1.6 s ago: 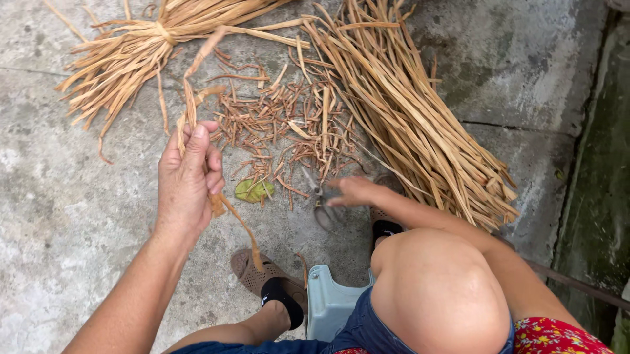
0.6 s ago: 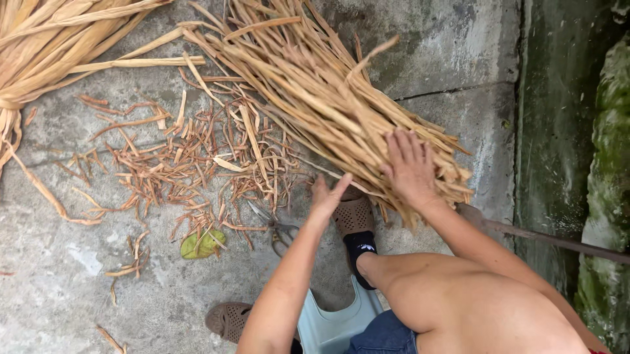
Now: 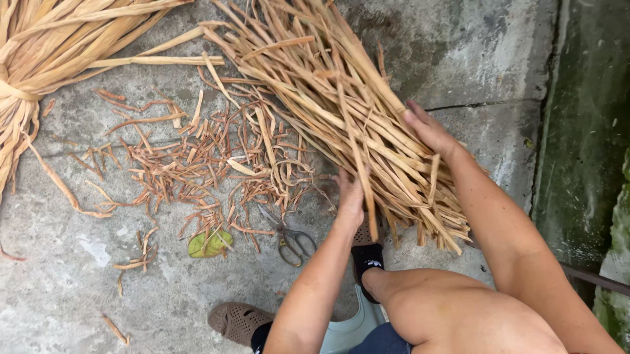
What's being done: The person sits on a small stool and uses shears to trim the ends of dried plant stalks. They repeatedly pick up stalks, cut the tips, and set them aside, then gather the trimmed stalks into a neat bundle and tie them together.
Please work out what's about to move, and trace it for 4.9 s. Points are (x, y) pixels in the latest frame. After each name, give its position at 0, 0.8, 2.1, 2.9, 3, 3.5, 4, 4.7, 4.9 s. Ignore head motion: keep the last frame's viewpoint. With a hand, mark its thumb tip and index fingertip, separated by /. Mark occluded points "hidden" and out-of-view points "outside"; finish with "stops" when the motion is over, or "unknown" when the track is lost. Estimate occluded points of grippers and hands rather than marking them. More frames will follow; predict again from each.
large loose bundle of dried stalks: (340, 123) (337, 121) (346, 128) outside outside outside outside stops
left hand: (367, 164)/(334, 164) (389, 158)/(339, 156) (378, 157)/(372, 148) outside/(118, 332) outside outside outside/(192, 322) outside outside/(118, 343)
right hand: (395, 111)/(407, 93) (368, 155)/(385, 119) (374, 149)/(373, 139) outside outside outside outside outside (196, 353)/(201, 350)

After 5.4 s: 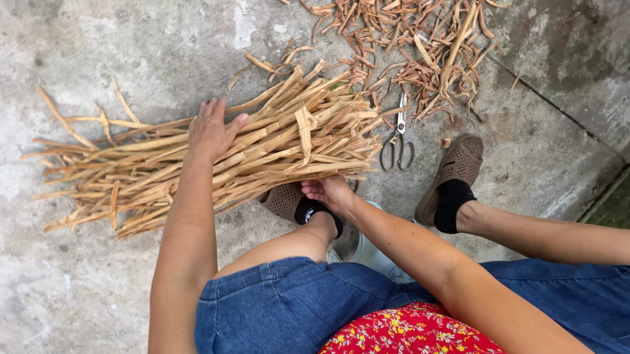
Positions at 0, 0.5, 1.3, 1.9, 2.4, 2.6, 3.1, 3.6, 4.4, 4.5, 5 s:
large loose bundle of dried stalks: (226, 157) (233, 161) (242, 176) (252, 185) (263, 177) (258, 168) (262, 175) (251, 171) (219, 142) (220, 145) (212, 130)
left hand: (251, 113)/(224, 94) (248, 117)/(238, 119) (240, 126)/(235, 142) (252, 139)/(242, 164) (214, 148)/(223, 137) (259, 158)/(246, 139) (218, 143)/(213, 133) (302, 190)/(311, 190) (248, 170)/(273, 161) (228, 178)/(258, 165) (228, 150)/(245, 139)
right hand: (307, 163)/(297, 170) (313, 156)/(303, 161) (383, 97)/(376, 96) (279, 180)/(280, 172) (321, 188)/(333, 185) (249, 171)/(239, 158) (249, 158)/(244, 147) (212, 185)/(196, 158) (238, 102)/(251, 86) (227, 98)/(239, 80) (237, 149)/(237, 102)

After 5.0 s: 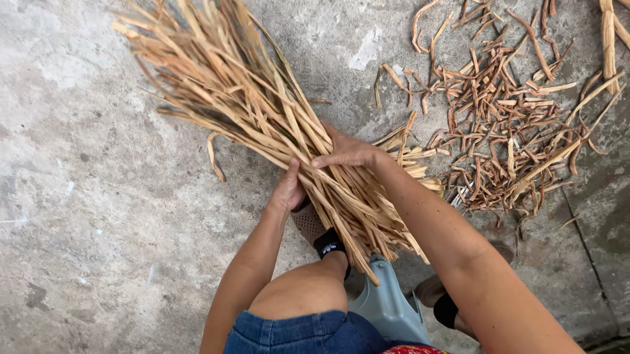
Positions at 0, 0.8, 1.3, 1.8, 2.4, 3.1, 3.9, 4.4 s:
large loose bundle of dried stalks: (285, 133) (208, 105) (254, 98) (306, 155) (320, 152) (307, 155) (315, 156) (315, 156)
left hand: (293, 162)/(303, 148) (256, 186)/(268, 126) (252, 130)/(262, 98) (278, 178)/(301, 172) (330, 205)/(330, 200) (335, 184)/(335, 127) (327, 102)/(317, 68) (366, 98)/(380, 65)
right hand: (306, 169)/(318, 115) (302, 193)/(302, 33) (284, 175)/(269, 31) (293, 180)/(282, 129) (352, 182)/(346, 178) (368, 184)/(363, 184) (403, 187)/(396, 188) (395, 163)/(382, 161)

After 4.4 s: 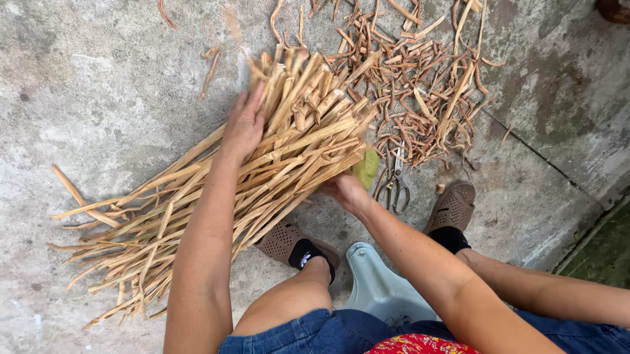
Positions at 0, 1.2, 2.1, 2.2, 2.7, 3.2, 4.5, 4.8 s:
large loose bundle of dried stalks: (241, 182) (218, 200) (231, 203) stops
tan dried stalk: (360, 69) (360, 69) (360, 69) (360, 69) (357, 82) hidden hidden hidden
left hand: (265, 109)/(262, 74) (282, 217)/(290, 208) (296, 199)/(249, 135) (299, 191)/(251, 136) (296, 196)/(254, 140) (299, 185)/(247, 136) (263, 197)/(237, 132) (270, 201)/(233, 132)
right hand: (317, 155)/(309, 157) (313, 169)/(288, 180) (285, 150)/(277, 160) (299, 156)/(297, 163) (360, 68)/(356, 72) outside (350, 51)/(335, 53) (324, 95)/(319, 92)

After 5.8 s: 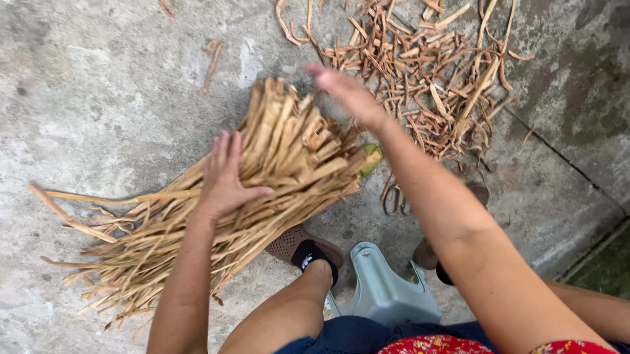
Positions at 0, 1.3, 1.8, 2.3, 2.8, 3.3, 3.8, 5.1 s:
large loose bundle of dried stalks: (231, 202) (234, 209) (235, 301) (235, 301) (234, 221) (238, 210) (238, 210) (224, 227)
long pliable dried stalk: (476, 93) (476, 93) (476, 93) (476, 93) (476, 93) (476, 93) (475, 100) (355, 231)
long thin dried stalk: hidden (421, 103) (367, 124) (275, 159) hidden hidden hidden hidden
left hand: (276, 197)/(234, 130) (275, 198)/(231, 139) (343, 311)/(241, 207) (165, 260)/(173, 237) (262, 218)/(221, 144) (275, 201)/(231, 131) (283, 200)/(235, 131) (322, 244)/(312, 242)
right hand: (313, 69)/(296, 60) (520, 51)/(509, 57) unknown

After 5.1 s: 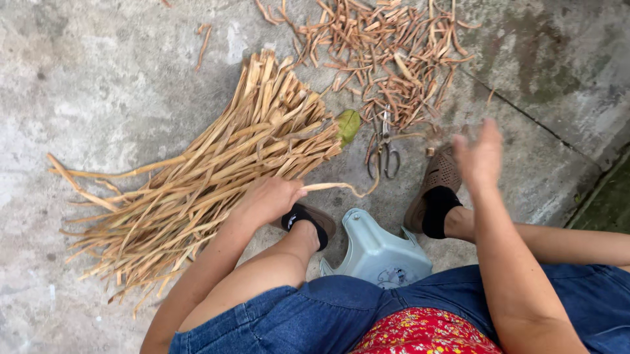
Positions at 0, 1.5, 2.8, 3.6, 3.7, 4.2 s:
large loose bundle of dried stalks: (217, 177) (220, 177) (256, 183) (264, 190) (265, 190) (261, 182)
long pliable dried stalk: (340, 186) (321, 198) hidden hidden hidden (221, 127)
left hand: (307, 191)/(299, 193) (205, 105)/(195, 99) (263, 145)/(271, 153) (267, 145)/(276, 140) (260, 141)/(273, 141) (241, 126)/(249, 131)
right hand: (443, 134)/(480, 114) (312, 173)/(303, 176) (280, 107)/(256, 116) (278, 117)/(261, 121) (278, 117)/(262, 121) (291, 139)/(281, 141)

